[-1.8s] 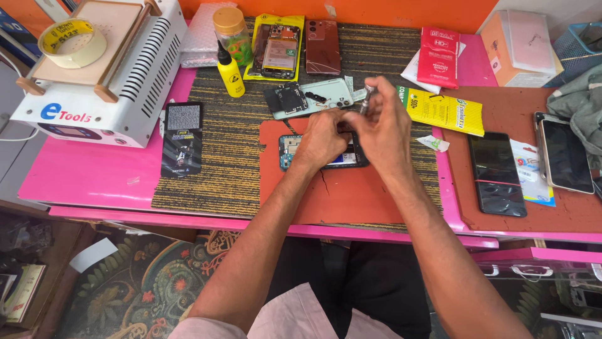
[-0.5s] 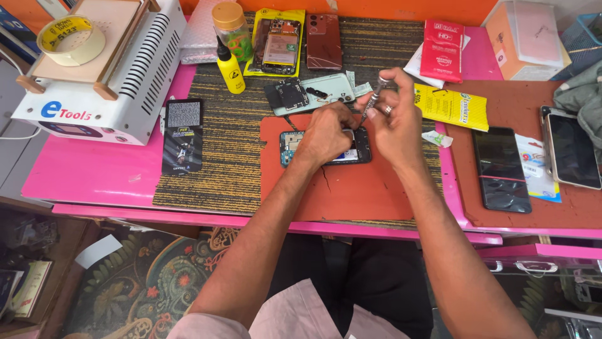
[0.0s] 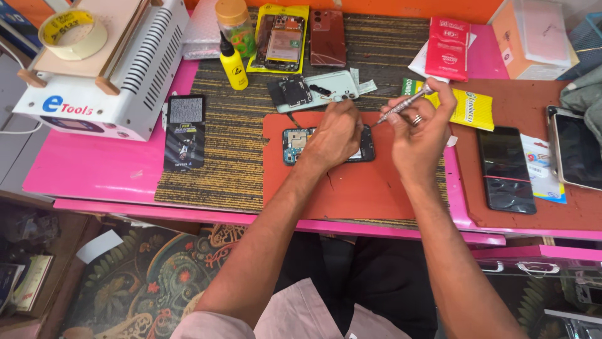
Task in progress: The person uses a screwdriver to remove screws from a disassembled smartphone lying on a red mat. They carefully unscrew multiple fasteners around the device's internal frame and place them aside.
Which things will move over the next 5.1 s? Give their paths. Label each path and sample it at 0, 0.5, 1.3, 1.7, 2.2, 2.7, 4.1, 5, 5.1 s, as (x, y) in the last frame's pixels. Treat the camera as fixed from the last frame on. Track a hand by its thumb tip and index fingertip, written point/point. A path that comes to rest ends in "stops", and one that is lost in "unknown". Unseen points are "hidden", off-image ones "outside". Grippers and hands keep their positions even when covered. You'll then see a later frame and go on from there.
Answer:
silver precision screwdriver: (403, 105) (384, 111) (373, 115) (374, 111) (377, 107) (374, 107) (403, 107) (417, 117) (418, 115)
left hand: (356, 123)/(356, 124) (348, 105)/(342, 112) (352, 107)/(344, 115) (352, 110)/(346, 113) (346, 106)/(345, 108) (346, 108)/(344, 109) (359, 134)/(362, 130) (332, 87)/(322, 74) (330, 92)/(326, 83)
right hand: (390, 112)/(427, 86) (376, 122)/(397, 88) (364, 125)/(382, 93) (368, 120)/(380, 87) (363, 119)/(384, 84) (355, 125)/(386, 82) (394, 116)/(433, 82) (408, 123)/(452, 96) (408, 120)/(453, 93)

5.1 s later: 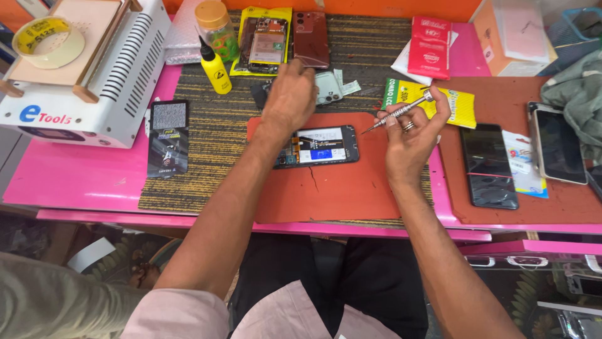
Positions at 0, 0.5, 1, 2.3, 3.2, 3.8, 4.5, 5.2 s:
silver precision screwdriver: (399, 112) (373, 124) (364, 126) (352, 115) (357, 115) (409, 119) (403, 121) (415, 139)
left hand: (313, 91)/(309, 83) (336, 150)/(349, 144) (334, 148)/(346, 145) (331, 148)/(342, 143) (336, 151)/(342, 144) (346, 151)/(342, 145) (320, 99)/(324, 98) (334, 149)/(344, 120)
right hand: (390, 117)/(431, 89) (367, 131)/(393, 99) (347, 136)/(376, 106) (345, 128)/(352, 89) (350, 131)/(361, 92) (401, 122)/(447, 102) (400, 124)/(436, 102) (413, 146)/(417, 131)

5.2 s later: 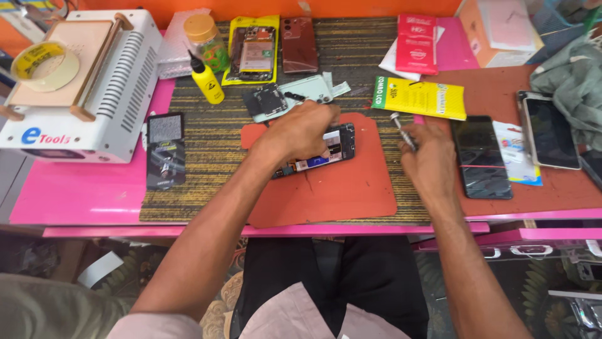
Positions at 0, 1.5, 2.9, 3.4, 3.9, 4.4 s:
opened smartphone with exposed battery: (311, 151) (333, 150) (306, 175) stops
small black plastic phone cover plate: (348, 140) (392, 129) (344, 165) stops
left hand: (324, 150)/(331, 121) (340, 135)/(327, 109) (335, 143)/(339, 141) (338, 144)/(337, 141) (331, 143)/(337, 143) (336, 140)/(333, 133)
right hand: (403, 142)/(404, 126) (385, 146)/(401, 141) (348, 176)/(353, 161) (348, 181)/(354, 159) (351, 178)/(353, 163) (349, 185)/(353, 168)

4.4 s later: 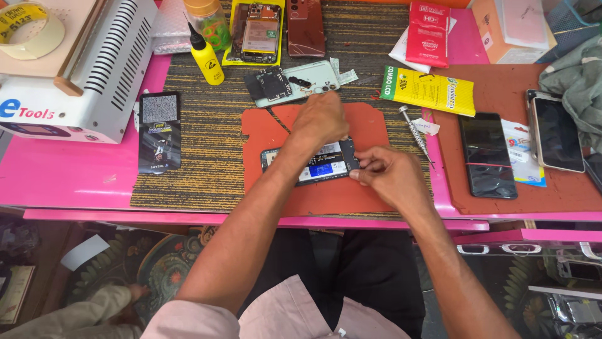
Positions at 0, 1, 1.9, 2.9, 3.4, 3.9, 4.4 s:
silver precision screwdriver: (417, 135) (417, 135) (377, 109) (379, 111) (381, 110) (399, 107) (390, 109)
left hand: (341, 129)/(337, 121) (338, 127)/(342, 124) (302, 70)/(302, 63) (292, 64)/(293, 58) (315, 71)/(306, 54) (353, 126)/(346, 119) (348, 127)/(342, 123)
right hand: (352, 176)/(356, 159) (361, 151)/(363, 142) (367, 115)/(393, 87) (372, 115)/(404, 85) (373, 116)/(405, 86) (392, 112)/(440, 94) (384, 115)/(424, 95)

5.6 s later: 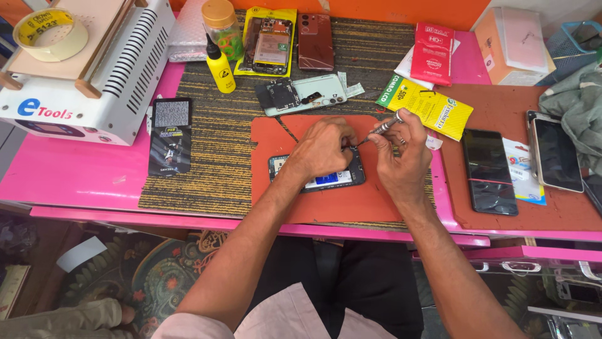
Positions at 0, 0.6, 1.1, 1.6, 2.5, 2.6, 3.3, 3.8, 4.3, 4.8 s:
silver precision screwdriver: (380, 130) (372, 114) (364, 115) (366, 112) (396, 120) (396, 120) (392, 121) (401, 118) (396, 121) (385, 130)
left hand: (342, 151)/(351, 144) (341, 148)/(349, 143) (340, 143)/(346, 141) (339, 143)/(346, 142) (306, 103)/(313, 98) (309, 104)/(315, 100) (309, 100)/(308, 100) (352, 142)/(349, 137) (356, 148)/(351, 142) (347, 162)/(356, 157)
right hand: (375, 134)/(402, 111) (359, 124)/(386, 87) (359, 121)/(374, 92) (357, 120)/(378, 86) (396, 115)/(427, 99) (396, 116)/(426, 98) (391, 116)/(421, 98) (396, 118)/(439, 102) (389, 122)/(427, 100) (372, 132)/(406, 106)

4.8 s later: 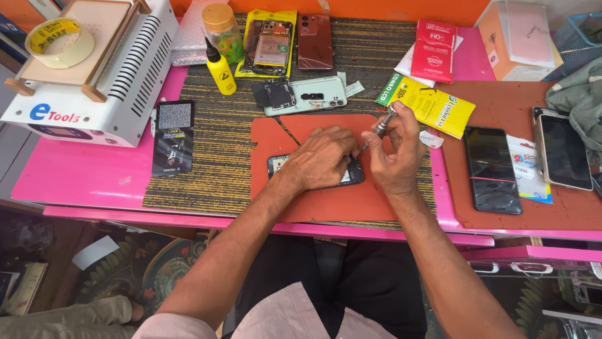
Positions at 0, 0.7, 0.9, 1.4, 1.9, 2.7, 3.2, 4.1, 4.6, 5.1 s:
silver precision screwdriver: (379, 128) (374, 133) (371, 126) (367, 124) (364, 122) (390, 101) (386, 94) (379, 97) stops
opened smartphone with exposed battery: (315, 169) (316, 169) (314, 170) (314, 168) (312, 168) (316, 165) (308, 147) stops
left hand: (342, 161)/(351, 156) (335, 147)/(345, 141) (329, 149)/(341, 142) (330, 145)/(340, 143) (331, 147)/(339, 144) (338, 188)/(337, 142) (293, 101)/(295, 98) (306, 105)/(305, 100) (292, 101)/(298, 100) (312, 105)/(313, 103)
right hand: (367, 131)/(399, 103) (351, 138)/(387, 107) (361, 136)/(382, 101) (354, 133)/(378, 99) (351, 135)/(375, 100) (377, 105)/(416, 74) (377, 97)/(415, 73) (371, 98)/(409, 71) stops

